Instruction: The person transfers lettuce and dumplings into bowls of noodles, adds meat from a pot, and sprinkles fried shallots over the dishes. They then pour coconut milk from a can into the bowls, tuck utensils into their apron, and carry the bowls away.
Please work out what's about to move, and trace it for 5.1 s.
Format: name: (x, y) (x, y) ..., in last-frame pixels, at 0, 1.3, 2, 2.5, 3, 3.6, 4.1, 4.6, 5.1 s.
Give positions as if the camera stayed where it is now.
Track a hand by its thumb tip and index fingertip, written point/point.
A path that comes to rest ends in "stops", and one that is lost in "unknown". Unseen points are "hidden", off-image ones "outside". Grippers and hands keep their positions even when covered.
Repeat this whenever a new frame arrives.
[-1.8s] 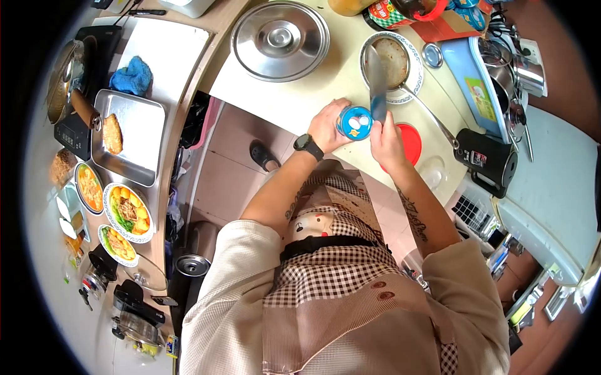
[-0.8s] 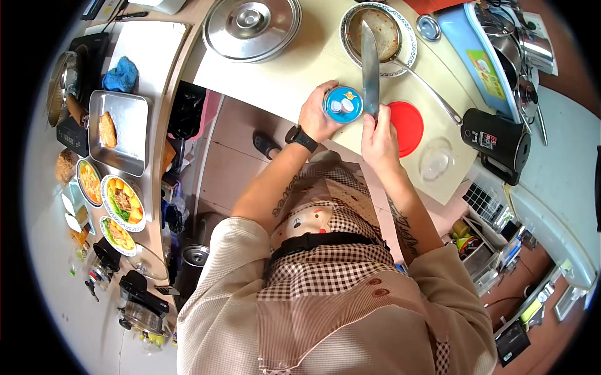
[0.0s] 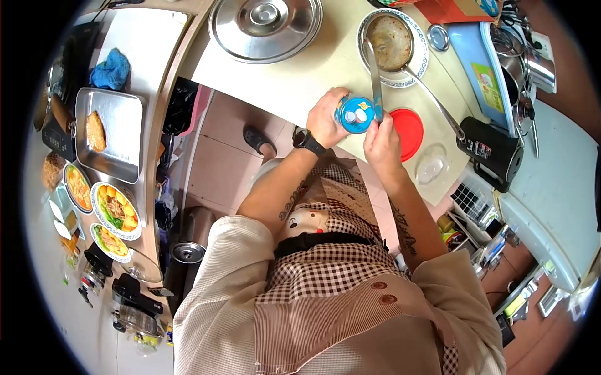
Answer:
blue coconut milk can: (355, 114) (315, 96) (309, 181) (163, 222) (162, 207) (133, 202) (103, 182) (105, 194) (112, 218)
left hand: (361, 119)/(348, 91) (339, 109)/(319, 75) (323, 199)/(284, 179) (230, 269)/(210, 248) (230, 254)/(225, 246) (241, 246)/(242, 243) (247, 248)/(249, 245) (248, 248)/(249, 245) (253, 244)/(255, 240)
right hand: (370, 120)/(378, 108) (499, 18)/(493, 25) (331, 216)/(312, 163) (175, 232)/(142, 229) (174, 222)/(143, 206) (150, 231)/(123, 196) (112, 193)/(90, 185) (112, 215)/(94, 190) (125, 235)/(101, 218)

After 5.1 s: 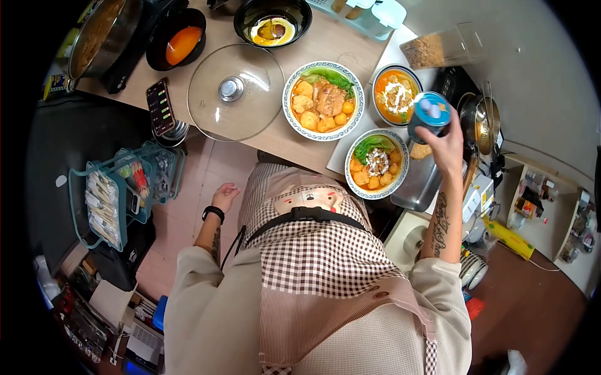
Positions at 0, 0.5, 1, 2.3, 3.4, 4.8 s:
blue coconut milk can: (429, 115) (365, 101) (379, 113) (378, 29) stops
bunch of plastic-wrapped utensils: hidden hidden hidden hidden (120, 230) (251, 283)
left hand: (238, 189)/(233, 186) (239, 193)/(235, 191) (238, 196)/(235, 194) (258, 253)/(250, 249) (133, 239)/(131, 233) (229, 211)/(229, 206)
right hand: (417, 128)/(438, 104) (370, 117)/(374, 86) (375, 132)/(390, 97) (397, 115)/(392, 111) (182, 226)/(180, 208) (236, 279)/(234, 275)

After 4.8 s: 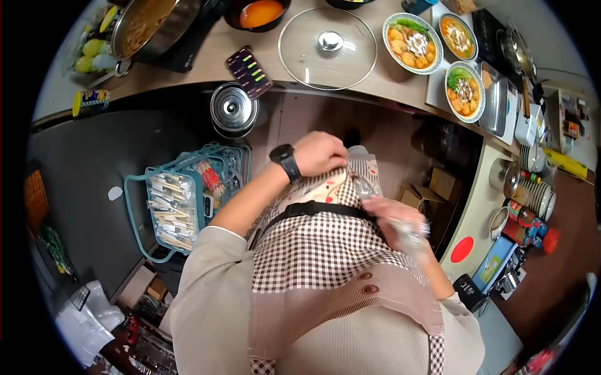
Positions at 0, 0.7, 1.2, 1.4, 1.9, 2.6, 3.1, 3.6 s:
patterned noodle bowl with sliced meat and lettuce: (412, 43) (412, 43) (412, 43) (404, 33) (400, 39) (388, 85) (385, 73) (332, 90)
patterned noodle bowl with shredded meat and leafy greens: (464, 92) (464, 92) (464, 92) (464, 92) (456, 88) (469, 103) (451, 69) (399, 44)
bunch of plastic-wrapped utensils: (394, 221) (435, 137) (439, 123) hidden hidden hidden hidden hidden
left hand: (344, 163)/(342, 161) (404, 111)/(398, 108) (388, 72)/(377, 63) (395, 60)/(374, 46) (393, 64)/(376, 45) (376, 120)/(358, 91) (380, 103)/(358, 83) (338, 125)/(312, 114)
right hand: (374, 224)/(375, 217) (445, 147)/(430, 123) (449, 134)/(440, 115) (462, 133)/(459, 125) (460, 115)/(459, 104) (485, 132)/(476, 115) (471, 91)/(459, 80) (426, 59)/(409, 51)

